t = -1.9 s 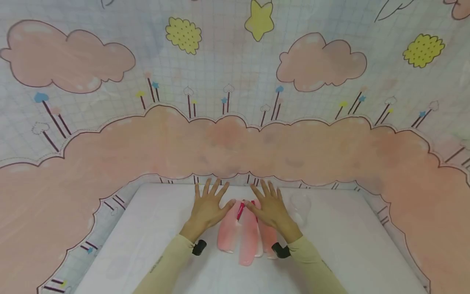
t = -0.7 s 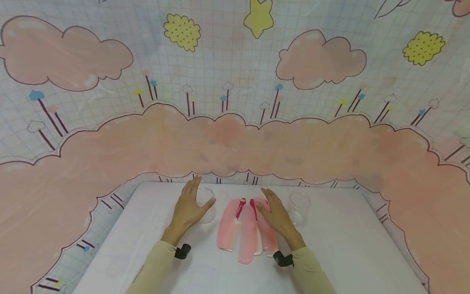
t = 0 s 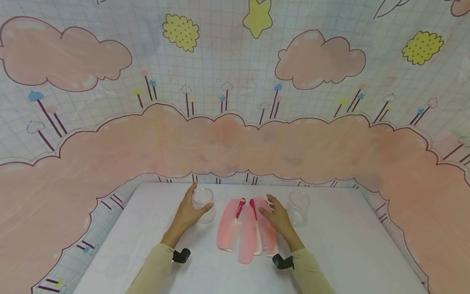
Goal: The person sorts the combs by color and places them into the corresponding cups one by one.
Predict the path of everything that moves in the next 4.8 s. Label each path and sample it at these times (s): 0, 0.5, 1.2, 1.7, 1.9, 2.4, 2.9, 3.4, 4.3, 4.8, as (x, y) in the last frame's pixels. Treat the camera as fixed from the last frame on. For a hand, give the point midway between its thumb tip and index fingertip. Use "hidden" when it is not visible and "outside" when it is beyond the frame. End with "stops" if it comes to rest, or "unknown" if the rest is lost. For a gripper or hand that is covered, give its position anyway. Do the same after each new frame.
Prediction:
pink comb: (265, 226) (265, 226) (265, 226) (265, 223) (264, 223) (264, 220) (261, 212) (260, 202) (253, 189) (246, 183)
right hand: (258, 201) (260, 204) (261, 208) (261, 208) (261, 209) (261, 206) (260, 198) (261, 192) (254, 180) (247, 177)

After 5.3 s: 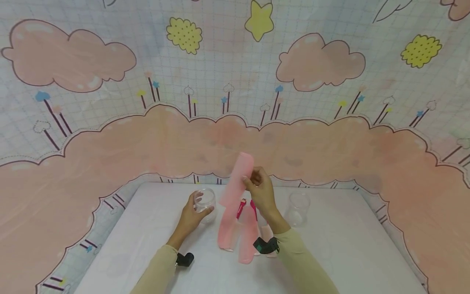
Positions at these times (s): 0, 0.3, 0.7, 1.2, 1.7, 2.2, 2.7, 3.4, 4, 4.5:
pink comb: (238, 179) (232, 177) (223, 174) (218, 173) (212, 177) (209, 181) (207, 185) (206, 191) stops
right hand: (239, 175) (232, 173) (224, 170) (218, 169) (212, 173) (209, 176) (207, 180) (205, 186) stops

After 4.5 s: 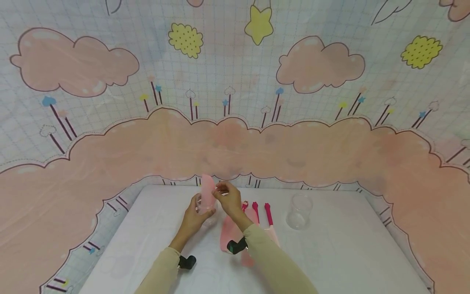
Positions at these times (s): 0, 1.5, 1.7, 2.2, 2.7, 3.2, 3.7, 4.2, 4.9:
pink comb: (248, 258) (248, 258) (248, 258) (248, 258) (248, 258) (248, 258) (248, 258) (256, 241) (255, 233)
right hand: (210, 189) (237, 191) (242, 195) (249, 206) (251, 213) stops

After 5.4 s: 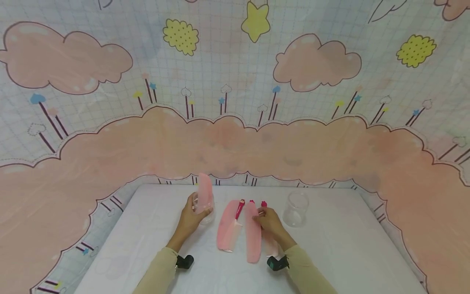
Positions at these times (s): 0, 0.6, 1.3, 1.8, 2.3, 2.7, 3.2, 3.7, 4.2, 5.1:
pink comb: (253, 232) (255, 227) (260, 215) (256, 201) (248, 192) (240, 189) (231, 188) (221, 184) (215, 184) (206, 180)
right hand: (250, 215) (254, 207) (259, 199) (256, 187) (250, 180) (243, 180) (233, 180) (224, 176) (218, 176) (208, 172)

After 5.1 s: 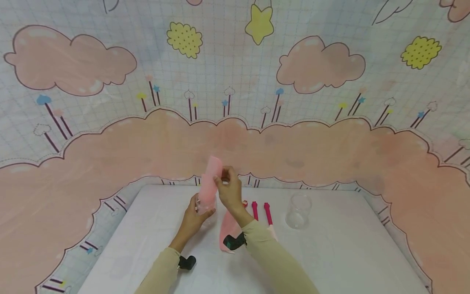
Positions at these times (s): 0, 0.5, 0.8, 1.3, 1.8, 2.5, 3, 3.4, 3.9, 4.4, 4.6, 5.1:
pink comb: (210, 182) (209, 185) (209, 188) (208, 191) stops
right hand: (211, 174) (210, 179) (209, 181) (208, 186) (207, 188) (207, 192) (209, 191) (213, 189) (223, 189) (233, 191) (236, 192) (240, 199)

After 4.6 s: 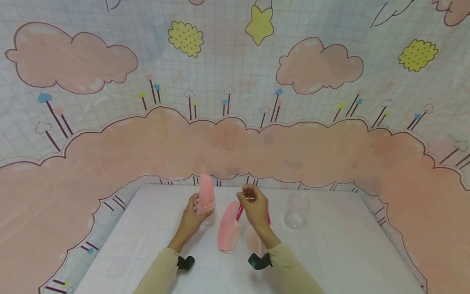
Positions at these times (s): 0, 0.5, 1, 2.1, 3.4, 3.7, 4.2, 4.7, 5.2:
right hand: (235, 192) (239, 198) (237, 205) (229, 220) stops

